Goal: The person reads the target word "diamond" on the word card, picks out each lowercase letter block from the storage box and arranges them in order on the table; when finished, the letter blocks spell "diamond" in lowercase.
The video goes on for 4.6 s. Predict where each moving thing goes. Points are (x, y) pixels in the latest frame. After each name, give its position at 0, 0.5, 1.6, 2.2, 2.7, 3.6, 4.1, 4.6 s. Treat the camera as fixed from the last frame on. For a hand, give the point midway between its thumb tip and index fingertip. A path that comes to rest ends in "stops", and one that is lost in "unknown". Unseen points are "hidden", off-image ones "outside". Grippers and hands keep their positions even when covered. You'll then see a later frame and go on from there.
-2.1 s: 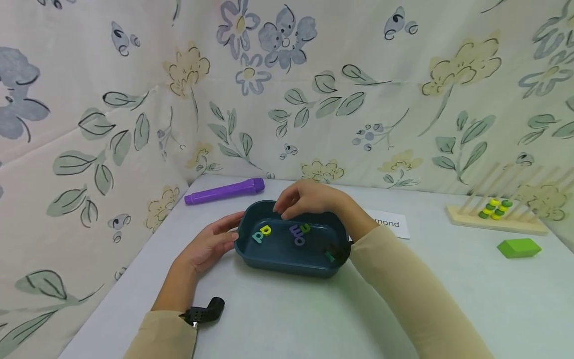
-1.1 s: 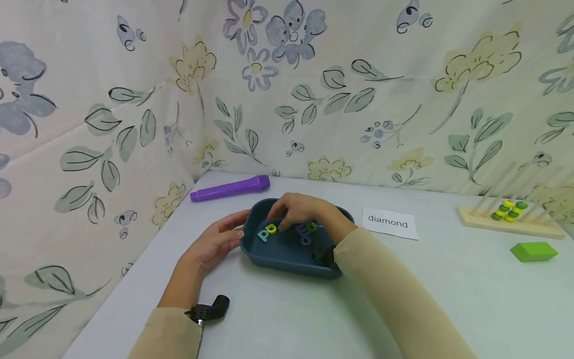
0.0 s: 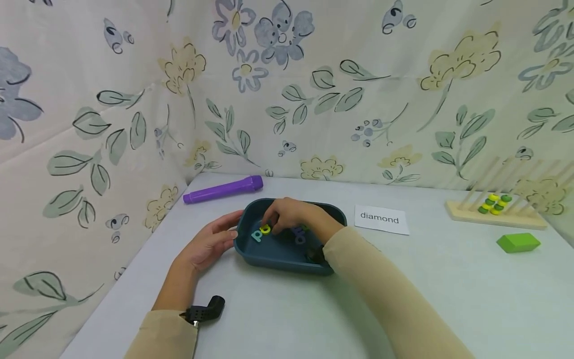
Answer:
yellow letter a block: (265, 229) (266, 230) (271, 232) (275, 221) (276, 214) (295, 206) (325, 203) (346, 209)
right hand: (266, 231) (265, 233) (270, 235) (274, 225) (274, 217) (292, 208) (321, 205) (346, 211)

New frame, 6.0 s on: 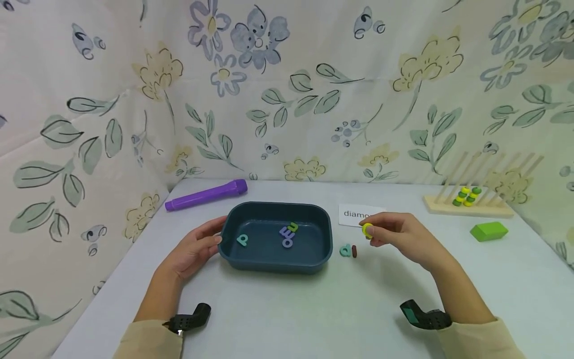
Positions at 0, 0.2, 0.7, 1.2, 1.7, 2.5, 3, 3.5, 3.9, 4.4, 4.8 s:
yellow letter a block: (367, 230) (367, 232) (368, 233) (369, 229) (368, 240) (364, 251) stops
right hand: (365, 230) (365, 231) (369, 231) (369, 231) (367, 243) (364, 255) stops

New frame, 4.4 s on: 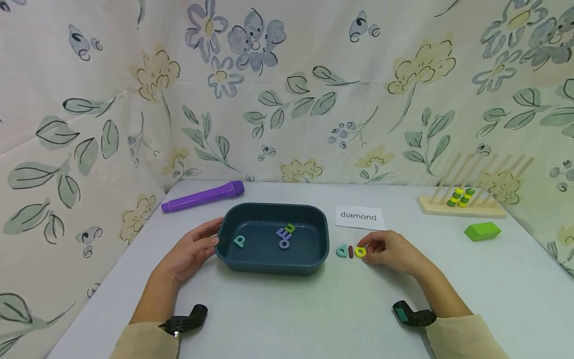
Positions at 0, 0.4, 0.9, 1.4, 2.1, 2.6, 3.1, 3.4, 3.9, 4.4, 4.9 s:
right hand: (362, 255) (362, 256) (359, 246) (350, 229) (327, 218) (305, 208) (290, 213) (285, 218) (278, 228) (281, 235) (288, 244)

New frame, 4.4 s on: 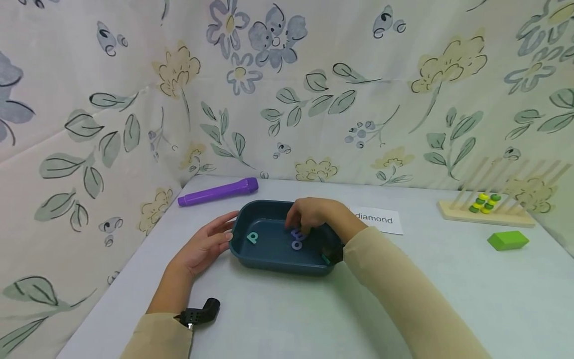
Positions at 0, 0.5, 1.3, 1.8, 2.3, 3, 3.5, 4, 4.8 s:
purple letter m block: (297, 235) (301, 241) (300, 245) (299, 246) (297, 243) (301, 230) (302, 225) (306, 221) (312, 212)
right hand: (294, 234) (301, 243) (303, 246) (303, 247) (302, 244) (303, 233) (303, 228) (302, 225) (308, 213)

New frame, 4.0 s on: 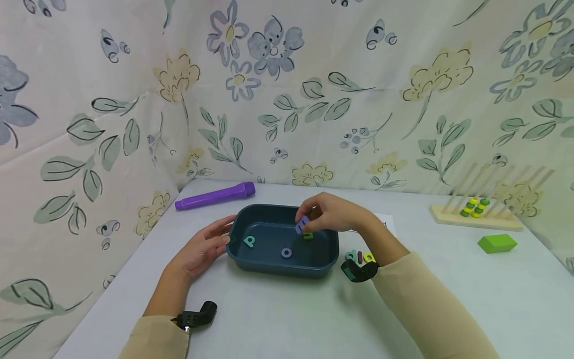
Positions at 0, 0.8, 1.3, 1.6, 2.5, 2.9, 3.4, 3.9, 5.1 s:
purple letter m block: (302, 224) (309, 215) (308, 212) (315, 214) (349, 228) (357, 228) (371, 233) (386, 244) (385, 258)
right hand: (299, 228) (304, 216) (306, 216) (312, 218) (346, 231) (355, 231) (369, 236) (383, 248) (383, 264)

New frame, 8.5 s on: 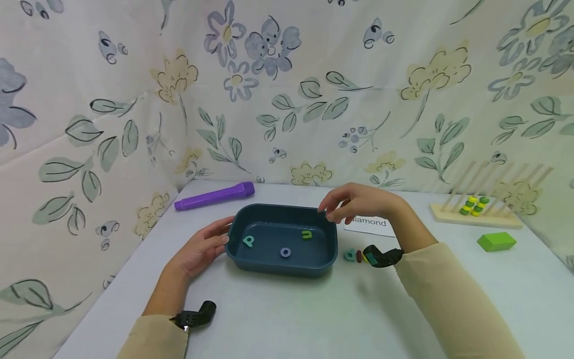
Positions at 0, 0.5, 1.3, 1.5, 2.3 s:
right hand: (324, 216) (303, 220) (289, 229) (285, 234) (283, 253)

